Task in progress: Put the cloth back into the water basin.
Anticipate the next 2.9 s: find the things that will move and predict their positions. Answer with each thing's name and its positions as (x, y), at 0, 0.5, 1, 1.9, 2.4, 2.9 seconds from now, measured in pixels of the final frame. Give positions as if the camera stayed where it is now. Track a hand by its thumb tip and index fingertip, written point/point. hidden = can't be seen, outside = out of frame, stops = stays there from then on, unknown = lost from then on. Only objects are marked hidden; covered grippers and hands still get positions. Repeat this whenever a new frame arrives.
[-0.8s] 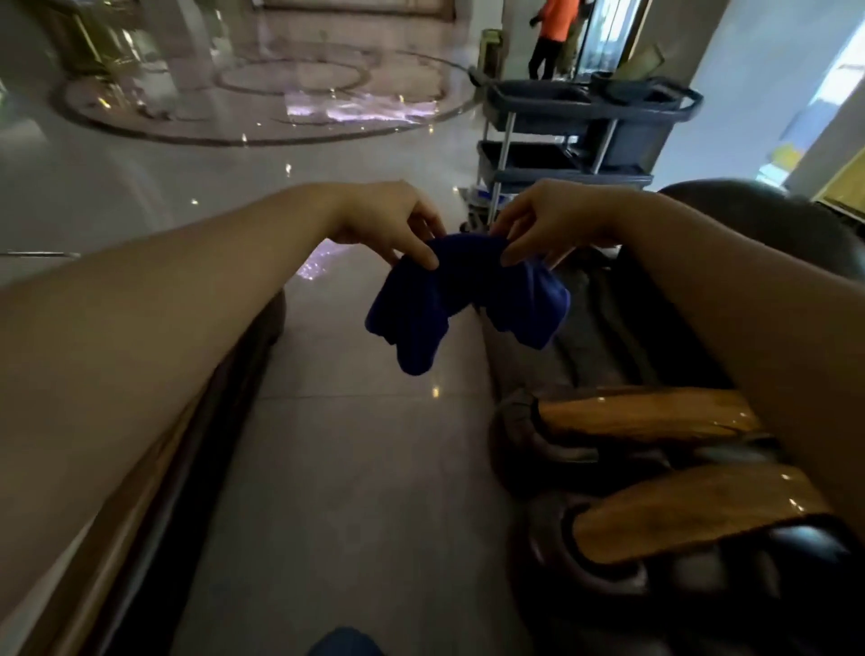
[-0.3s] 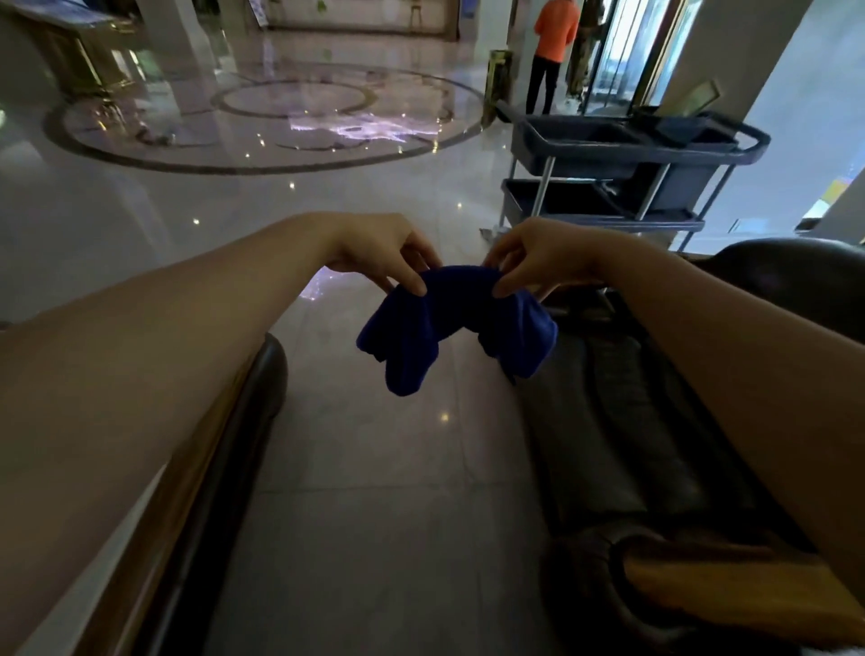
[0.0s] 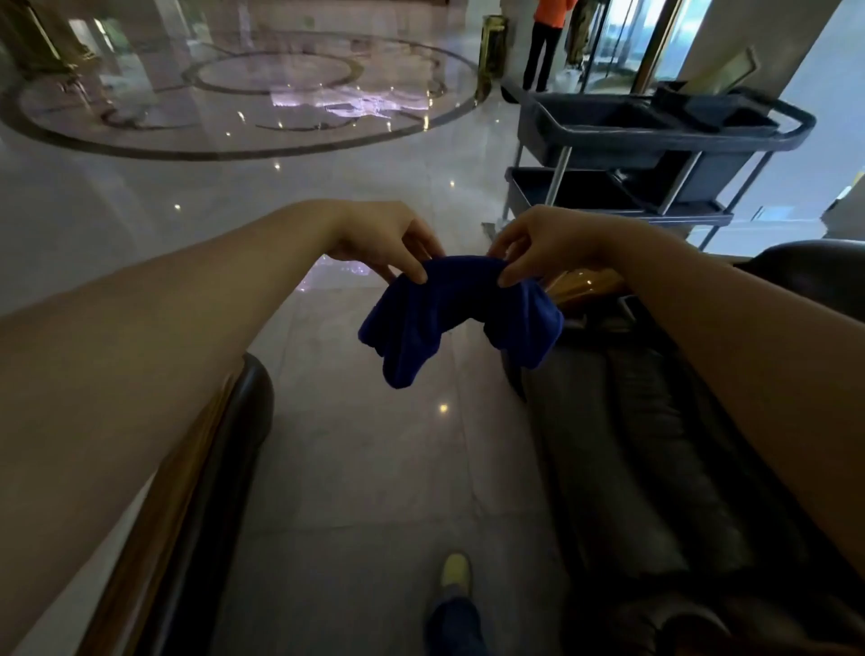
dark blue cloth: (458, 295) (438, 145) (460, 82) (564, 65) (582, 86) (575, 124)
left hand: (423, 278)/(449, 267) (417, 137)/(429, 132) (447, 71)/(459, 70) (557, 54)/(566, 55) (577, 78)/(584, 82) (572, 119)/(577, 119)
right hand: (500, 284)/(484, 267) (461, 139)/(452, 127) (477, 81)/(474, 71) (577, 61)/(577, 59) (589, 87)/(592, 86) (580, 127)/(584, 128)

